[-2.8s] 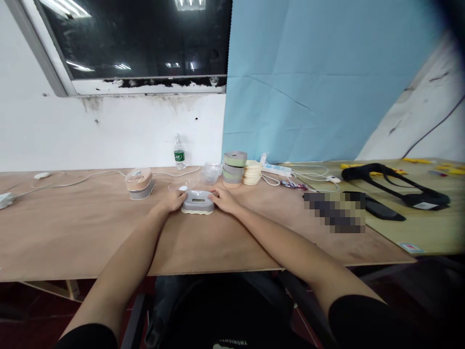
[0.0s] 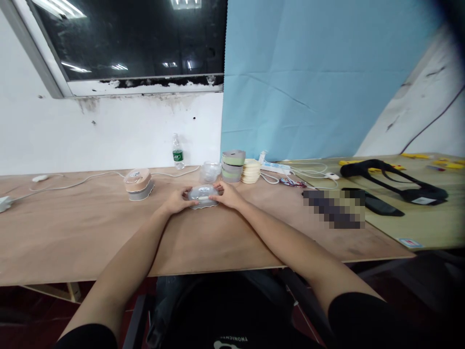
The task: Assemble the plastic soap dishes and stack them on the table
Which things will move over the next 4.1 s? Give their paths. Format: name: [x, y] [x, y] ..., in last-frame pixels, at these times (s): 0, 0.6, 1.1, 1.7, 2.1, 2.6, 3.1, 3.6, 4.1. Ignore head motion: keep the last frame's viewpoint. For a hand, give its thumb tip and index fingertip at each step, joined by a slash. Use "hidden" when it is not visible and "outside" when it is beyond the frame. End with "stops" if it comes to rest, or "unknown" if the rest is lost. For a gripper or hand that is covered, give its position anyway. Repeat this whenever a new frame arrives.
gray soap dish: [202, 199] [203, 197] [202, 198] [177, 186] [167, 185] [158, 186] [156, 190] stops
clear plastic lid: [202, 193] [203, 192] [202, 193] [178, 182] [167, 181] [158, 182] [156, 185] stops
cream soap dish base: [251, 162] [251, 162] [251, 162] [251, 162] [250, 162] [259, 151] [226, 160] [199, 185] [205, 202]
left hand: [198, 203]/[192, 188] [198, 206]/[193, 188] [198, 207]/[194, 187] [180, 190]/[174, 180] [180, 191]/[173, 183] [179, 191]/[165, 182] [185, 189]/[177, 177] [189, 186]/[187, 184] [196, 197]/[188, 208]
right hand: [210, 198]/[213, 188] [211, 202]/[211, 189] [211, 196]/[214, 191] [256, 169]/[259, 165] [254, 169]/[255, 163] [256, 166]/[256, 164] [226, 179]/[227, 179] [215, 189]/[213, 183] [233, 159]/[234, 151]

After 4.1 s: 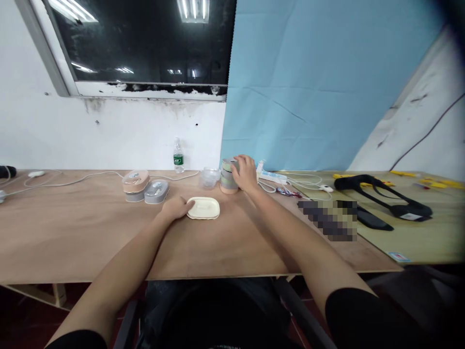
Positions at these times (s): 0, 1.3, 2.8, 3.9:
gray soap dish body: [230, 166] [204, 194] [201, 205] [201, 207]
left hand: [194, 202]/[185, 213] [194, 196]/[191, 197] [191, 200]/[185, 201] [192, 200]/[187, 205]
right hand: [233, 167]/[234, 160] [224, 190]/[221, 196] [215, 197]/[215, 203] [213, 178]/[213, 175]

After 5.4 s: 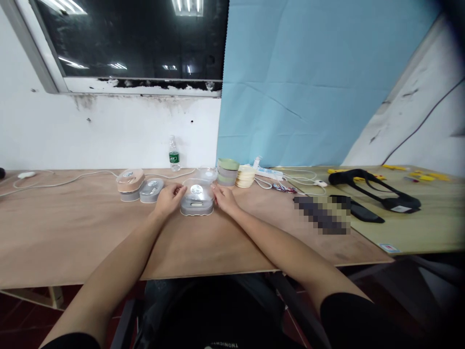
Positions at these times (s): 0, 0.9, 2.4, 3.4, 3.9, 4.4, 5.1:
gray soap dish body: [197, 206] [197, 206] [193, 197] [156, 181] [153, 181] [154, 180] [150, 183]
clear plastic lid: [197, 191] [197, 200] [193, 192] [156, 176] [153, 176] [153, 176] [150, 178]
cream soap dish base: [246, 169] [246, 169] [246, 169] [246, 169] [246, 169] [246, 170] [247, 156]
left hand: [186, 188]/[184, 189] [186, 195]/[180, 204] [190, 200]/[187, 189] [165, 189]/[154, 175] [159, 187]/[148, 176] [158, 186]/[148, 177] [182, 189]/[177, 177]
right hand: [213, 186]/[216, 200] [207, 192]/[211, 203] [201, 202]/[198, 193] [197, 214]/[193, 204] [224, 183]/[221, 182] [248, 178]/[249, 171] [249, 174]/[253, 170]

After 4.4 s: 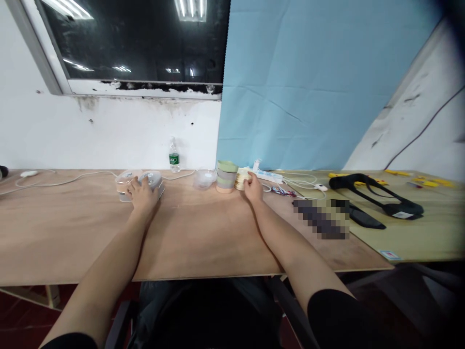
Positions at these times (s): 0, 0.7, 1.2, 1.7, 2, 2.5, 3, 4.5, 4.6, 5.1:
cream soap dish base: [245, 173] [245, 159] [195, 209] [201, 210] [198, 208] [199, 207] [196, 212] stops
green soap dish body: [227, 167] [227, 167] [227, 167] [227, 167] [224, 167] [228, 167] [211, 170] [196, 206] stops
left hand: [157, 187]/[146, 178] [180, 190]/[176, 178] [186, 192]/[190, 188] [198, 213]/[198, 203] [195, 209]/[195, 201] [195, 209]/[195, 200] [193, 202]/[185, 181] [188, 198]/[182, 205] stops
right hand: [246, 180]/[248, 173] [248, 176]/[252, 172] [206, 197]/[208, 199] [215, 190]/[219, 195] [229, 178]/[229, 169] [230, 179]/[228, 176] [218, 190]/[217, 184] [210, 187]/[210, 182] [210, 184]/[212, 175] [212, 187]/[211, 181]

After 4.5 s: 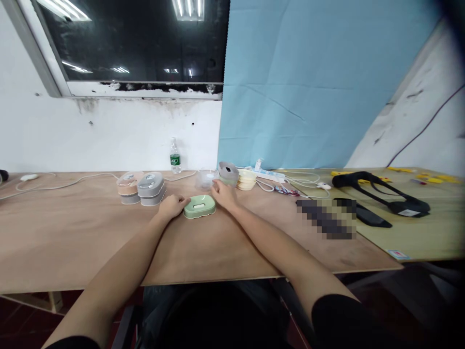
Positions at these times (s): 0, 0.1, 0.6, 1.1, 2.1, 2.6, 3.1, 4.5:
green soap dish body: [199, 207] [199, 206] [199, 206] [200, 205] [199, 206] [199, 206] [199, 206] [191, 201]
clear plastic lid: [206, 177] [206, 177] [207, 178] [207, 179] [198, 195] [201, 197] [199, 200] [191, 195]
left hand: [190, 198]/[185, 206] [189, 197]/[185, 205] [190, 199]/[187, 203] [190, 199]/[187, 203] [182, 189]/[184, 189] [189, 193]/[188, 190] [187, 196]/[188, 197] [191, 204]/[186, 196]
right hand: [213, 188]/[213, 182] [213, 184]/[214, 175] [215, 187]/[213, 181] [210, 182]/[209, 180] [213, 191]/[212, 196] [214, 189]/[216, 201] stops

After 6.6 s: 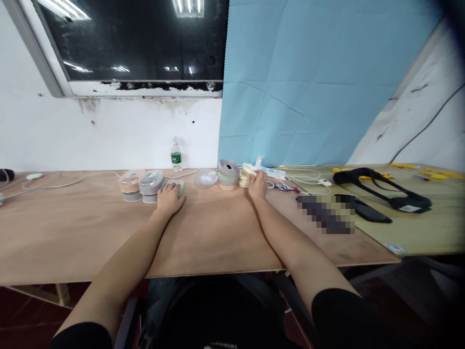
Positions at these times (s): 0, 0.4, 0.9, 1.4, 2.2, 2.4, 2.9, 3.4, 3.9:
cream soap dish base: [248, 171] [228, 166] [202, 191] [210, 212] [208, 217] stops
gray soap dish body: [228, 169] [228, 169] [228, 169] [229, 169] [204, 186] [205, 193] [208, 211] [208, 209] [205, 206]
left hand: [185, 195]/[181, 186] [190, 193]/[186, 179] [193, 194]/[189, 181] [201, 206]/[199, 203] [193, 192]/[187, 178] [193, 192]/[193, 185] [198, 200]/[200, 203] [198, 202]/[197, 202] [195, 199]/[193, 201]
right hand: [253, 175]/[254, 172] [230, 182]/[236, 176] [218, 185]/[219, 191] [230, 177]/[232, 171] [218, 182]/[218, 186] [218, 183]/[224, 197] [217, 209]/[228, 216] [217, 204]/[224, 210] [216, 193]/[220, 196]

